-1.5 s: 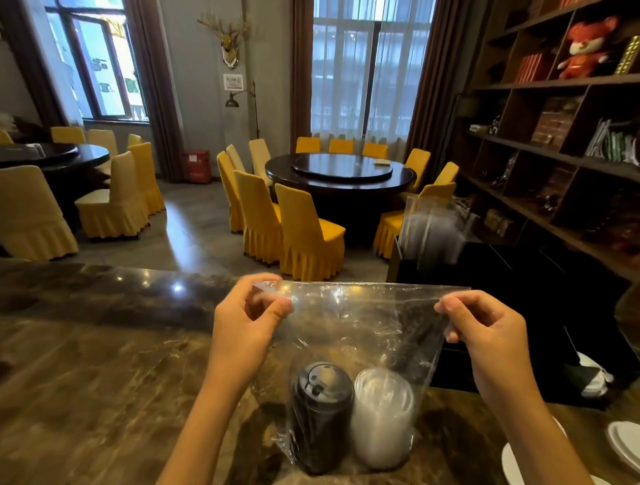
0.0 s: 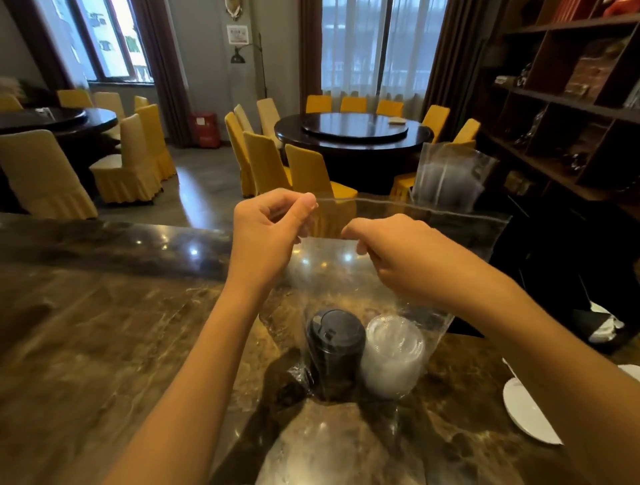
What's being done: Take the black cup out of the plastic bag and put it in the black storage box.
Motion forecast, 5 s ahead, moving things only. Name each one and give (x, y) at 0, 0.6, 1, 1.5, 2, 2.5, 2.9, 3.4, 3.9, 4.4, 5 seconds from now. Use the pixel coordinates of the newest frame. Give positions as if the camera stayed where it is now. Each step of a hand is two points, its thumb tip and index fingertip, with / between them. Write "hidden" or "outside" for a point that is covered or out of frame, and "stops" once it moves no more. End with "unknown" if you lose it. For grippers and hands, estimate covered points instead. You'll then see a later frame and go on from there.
clear plastic bag: (370, 295) (366, 299) (395, 293) (395, 303) (397, 303) (396, 302) (405, 302) (403, 301) (407, 304) (416, 318) (411, 321)
black ribbed cup (stack of black lids): (335, 352) (335, 352) (333, 355) (335, 352) (332, 338) (332, 339) (335, 328) (337, 332) (338, 333) (348, 329) (341, 336)
left hand: (307, 198)/(314, 210) (316, 269)/(293, 228) (345, 402)/(322, 324) (336, 404)/(320, 330) (321, 381)/(308, 337) (322, 381)/(312, 335) (301, 357)/(299, 355) (299, 356)/(303, 372) (301, 365)/(306, 372) stops
right hand: (372, 246)/(343, 234) (333, 326)/(329, 311) (332, 349)/(341, 344) (325, 336)/(318, 343) (335, 316)/(323, 327) (335, 316)/(320, 321) (344, 308)/(330, 311) (345, 313)/(333, 315) (346, 313)/(336, 314) (357, 298)/(340, 307) (349, 307)/(331, 315)

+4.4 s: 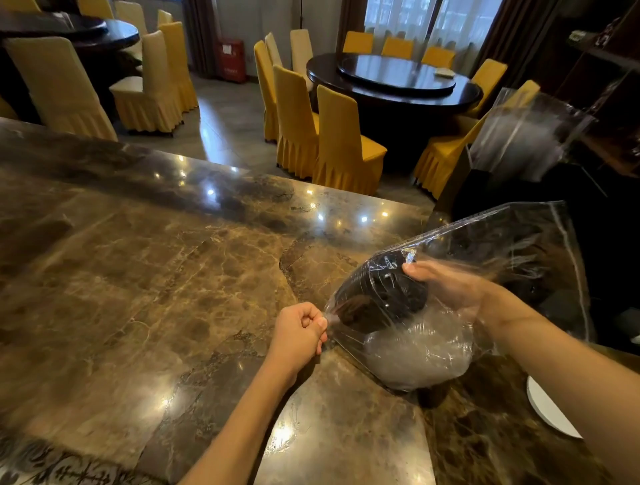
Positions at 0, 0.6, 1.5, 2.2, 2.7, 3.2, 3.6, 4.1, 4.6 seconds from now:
clear plastic bag: (450, 290) (445, 292) (423, 282) (464, 253) stops
black ribbed cup (stack of black lids): (382, 292) (375, 298) (425, 246) (600, 165) outside (593, 220) (516, 218) (536, 225) (507, 237)
left hand: (315, 322)/(325, 329) (316, 319)/(327, 330) (303, 312)/(312, 327) (461, 280)/(488, 281) (567, 334)/(569, 303) (573, 218)/(515, 191) (505, 196)/(493, 195) (517, 198)/(517, 212) (496, 212)/(476, 207)
right hand: (395, 260)/(373, 267) (386, 268)/(362, 274) (461, 210)/(418, 221) outside/(589, 125) outside (616, 217)/(560, 214) (554, 261)/(509, 254) (522, 283)/(516, 272) (503, 289)/(487, 277)

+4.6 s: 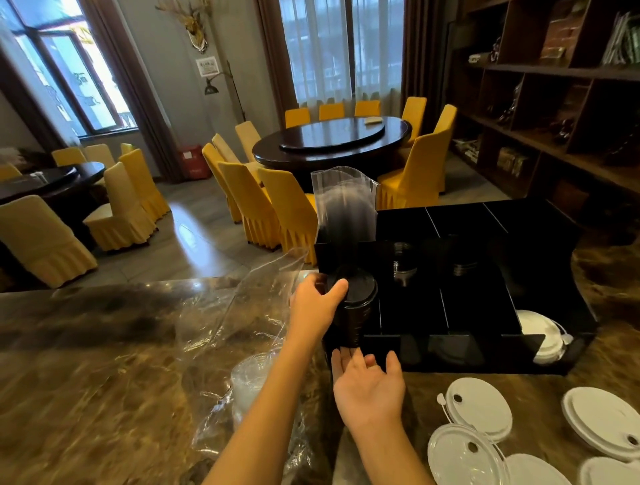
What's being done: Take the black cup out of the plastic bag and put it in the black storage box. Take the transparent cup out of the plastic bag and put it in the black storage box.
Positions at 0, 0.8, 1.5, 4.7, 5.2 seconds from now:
clear plastic bag: (240, 350) (240, 350) (239, 358) (195, 387) (195, 387)
transparent cup (stack of clear lids): (251, 387) (251, 387) (251, 387) (361, 374) (409, 316)
left hand: (344, 278)/(331, 276) (341, 305)/(312, 303) (198, 417)/(212, 439) (203, 346)/(193, 328) (401, 303)/(398, 276)
right hand: (382, 350)/(360, 343) (389, 364)/(370, 357) (239, 283)/(228, 294) (391, 355)/(353, 351) (448, 336)/(411, 321)

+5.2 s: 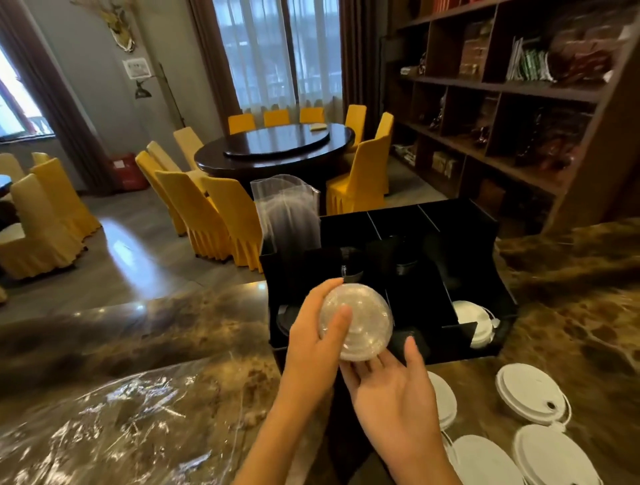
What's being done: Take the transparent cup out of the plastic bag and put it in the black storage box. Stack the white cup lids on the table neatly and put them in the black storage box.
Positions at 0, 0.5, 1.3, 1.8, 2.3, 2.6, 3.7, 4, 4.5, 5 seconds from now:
transparent cup (stack of clear lids): (355, 322) (360, 301) (367, 325) stops
white cup lid: (449, 455) (449, 455) (424, 456) (409, 456) (414, 459) (398, 452) (373, 447) stops
left hand: (348, 309)/(343, 282) (345, 280)/(342, 263) (363, 309)/(345, 305) (424, 449)/(413, 412) outside/(430, 424) (441, 466)/(416, 429) (430, 476)/(382, 419) (411, 473)/(380, 409) (414, 465)/(389, 399) (404, 464)/(402, 406)
right hand: (394, 335)/(360, 325) (344, 364)/(355, 322) (415, 401)/(390, 381) (593, 483)/(556, 450) outside outside/(625, 466) outside/(617, 457) stops

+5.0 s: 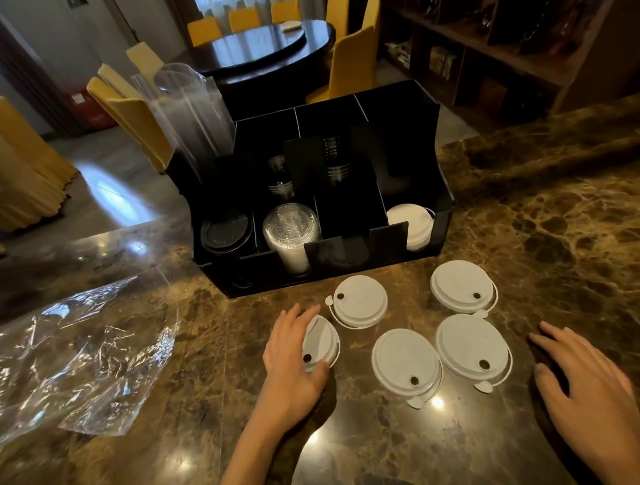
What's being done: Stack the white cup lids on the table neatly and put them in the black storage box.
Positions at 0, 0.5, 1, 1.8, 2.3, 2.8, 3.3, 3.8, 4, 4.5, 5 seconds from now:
white cup lid: (317, 343) (336, 314) (363, 301) (364, 321) (384, 331) (420, 373) (411, 367) (486, 329) (484, 330) (465, 349) (459, 293)
white cup lid: (360, 301) (360, 301) (360, 301) (366, 330) (385, 339) (423, 382) (414, 374) (488, 336) (487, 337) (467, 356) (461, 300)
white cup lid: (405, 362) (405, 362) (405, 362) (405, 362) (405, 362) (405, 362) (419, 383) (495, 344) (493, 345) (474, 363) (468, 307)
white cup lid: (472, 346) (472, 346) (472, 346) (472, 346) (472, 346) (472, 346) (472, 346) (472, 346) (482, 351) (460, 371) (455, 315)
left hand: (329, 356)/(322, 308) (358, 334)/(339, 284) (367, 323)/(379, 279) (368, 359)/(368, 302) (401, 370)/(375, 307) (465, 430)/(415, 340) (438, 414)/(415, 348) (522, 370)/(491, 311) (517, 377)/(487, 314) (500, 400)/(465, 337) (485, 339)/(456, 281)
right hand: (538, 368)/(531, 339) (538, 368)/(531, 341) (537, 368)/(530, 339) (538, 365)/(530, 337) (538, 365)/(529, 337) (539, 364)/(529, 336) (539, 362)/(533, 335) (529, 357)/(547, 328) stops

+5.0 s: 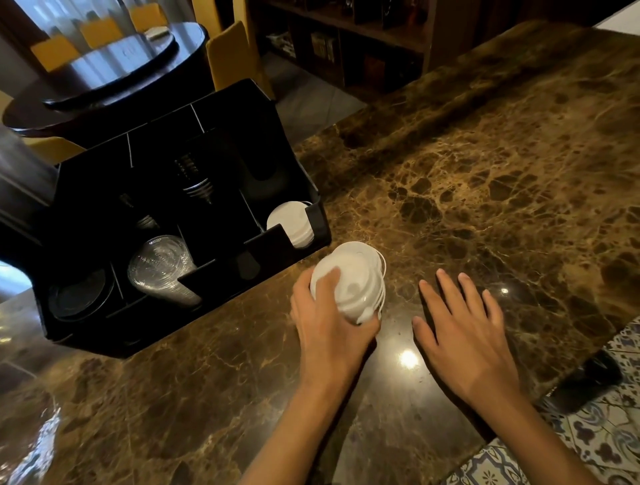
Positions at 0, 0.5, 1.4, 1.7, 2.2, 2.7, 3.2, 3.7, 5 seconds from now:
white cup lid: (342, 280) (352, 254) (353, 267) (307, 282) (271, 314) (268, 337) (280, 335) (272, 339) (285, 302)
white cup lid: (346, 286) (355, 258) (357, 271) (315, 283) (280, 312) (278, 334) (288, 333) (279, 337) (292, 299)
white cup lid: (350, 292) (360, 260) (362, 273) (320, 284) (252, 322) (230, 351) (248, 344) (232, 346) (260, 296)
white cup lid: (354, 298) (360, 267) (361, 281) (330, 287) (315, 302) (324, 320) (326, 322) (317, 325) (324, 293)
white cup lid: (361, 259) (361, 259) (365, 284) (337, 289) (318, 301) (327, 319) (328, 320) (317, 324) (326, 289)
left hand: (375, 315)/(335, 270) (382, 275)/(348, 248) (387, 292)/(351, 261) (340, 291)/(316, 277) (304, 318)/(284, 305) (295, 358)/(266, 279) (315, 364)/(281, 282) (314, 357)/(285, 277) (324, 311)/(289, 247)
right hand: (419, 316)/(428, 286) (421, 319)/(429, 290) (420, 318)/(428, 289) (415, 312)/(422, 282) (298, 345)/(298, 269) (301, 343)/(289, 261) (294, 330)/(286, 269) (291, 352)/(272, 274) (320, 290)/(296, 248)

